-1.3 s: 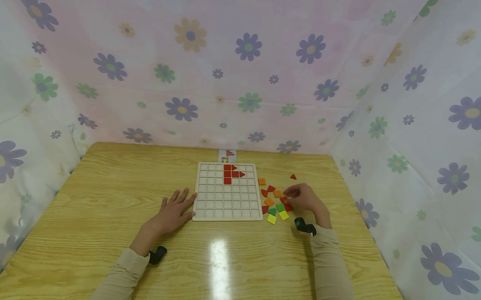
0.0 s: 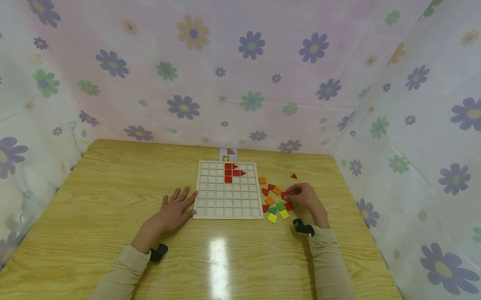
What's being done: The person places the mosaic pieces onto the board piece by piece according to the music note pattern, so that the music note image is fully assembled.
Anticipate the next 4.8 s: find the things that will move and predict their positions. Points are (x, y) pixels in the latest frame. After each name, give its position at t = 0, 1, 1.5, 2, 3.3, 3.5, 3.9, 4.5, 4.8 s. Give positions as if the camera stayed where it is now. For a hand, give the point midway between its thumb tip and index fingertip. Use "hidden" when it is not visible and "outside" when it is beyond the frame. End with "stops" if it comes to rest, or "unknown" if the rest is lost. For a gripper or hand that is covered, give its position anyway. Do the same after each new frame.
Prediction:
red square tile: (285, 196) (272, 190) (250, 197) (242, 192) (238, 180) stops
right hand: (290, 196) (278, 192) (256, 197) (247, 193) (244, 179) stops

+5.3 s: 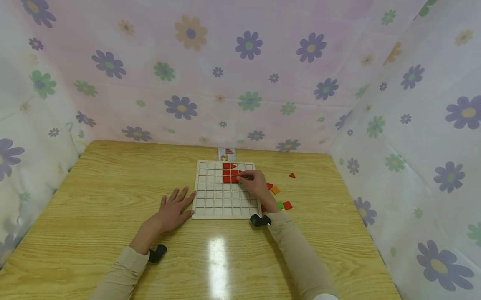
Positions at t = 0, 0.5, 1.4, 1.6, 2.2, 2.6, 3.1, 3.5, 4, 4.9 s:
red square tile: (287, 205) (287, 205) (286, 203) (285, 202) (279, 195) (264, 188) (246, 188) (245, 183) stops
right hand: (242, 178) (267, 186) (291, 204) (290, 204) (284, 198) (266, 190) (252, 187) (251, 182) stops

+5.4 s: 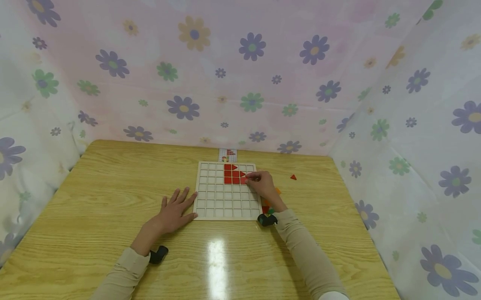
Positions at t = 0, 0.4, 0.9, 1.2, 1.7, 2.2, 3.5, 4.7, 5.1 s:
red triangle tile: (293, 178) (293, 178) (293, 178) (293, 178) (295, 177) (297, 177) (259, 182) (250, 180) (250, 181)
right hand: (250, 180) (250, 180) (251, 178) (266, 174) (298, 176) (296, 176) (262, 182) (254, 181) (254, 180)

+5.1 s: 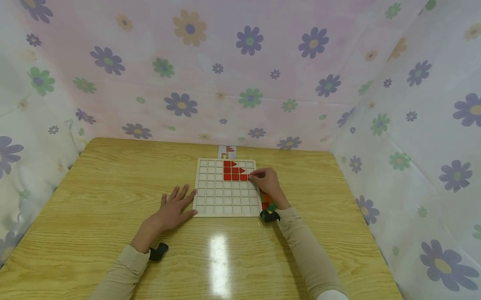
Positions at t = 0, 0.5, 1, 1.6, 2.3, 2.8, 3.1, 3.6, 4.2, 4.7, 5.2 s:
orange square tile: (261, 177) (261, 177) (261, 177) (262, 177) (244, 183) (234, 186) (230, 186) stops
right hand: (254, 176) (269, 171) (267, 176) (266, 178) (250, 184) (240, 186) (237, 185) (234, 184) (233, 183) (234, 185) (251, 186)

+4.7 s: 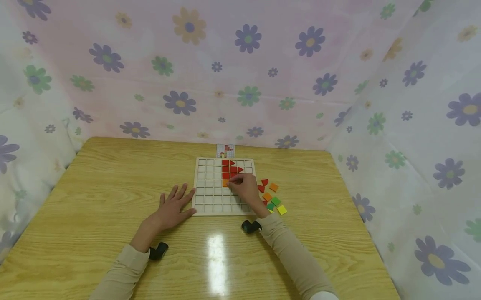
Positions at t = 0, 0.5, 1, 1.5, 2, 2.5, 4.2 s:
green square tile: (276, 201) (276, 201) (276, 201) (274, 200) (272, 196) (235, 200) (225, 190)
right hand: (232, 183) (249, 185) (279, 198) (279, 202) (277, 196) (241, 199) (231, 190)

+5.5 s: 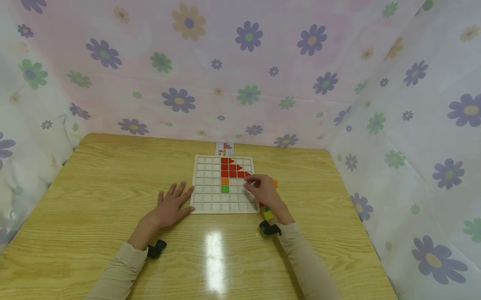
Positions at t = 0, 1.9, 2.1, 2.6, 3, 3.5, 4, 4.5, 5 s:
right hand: (248, 184) (234, 201) (232, 200) (230, 196) (230, 196) (230, 196) (232, 195) (267, 177) (269, 182)

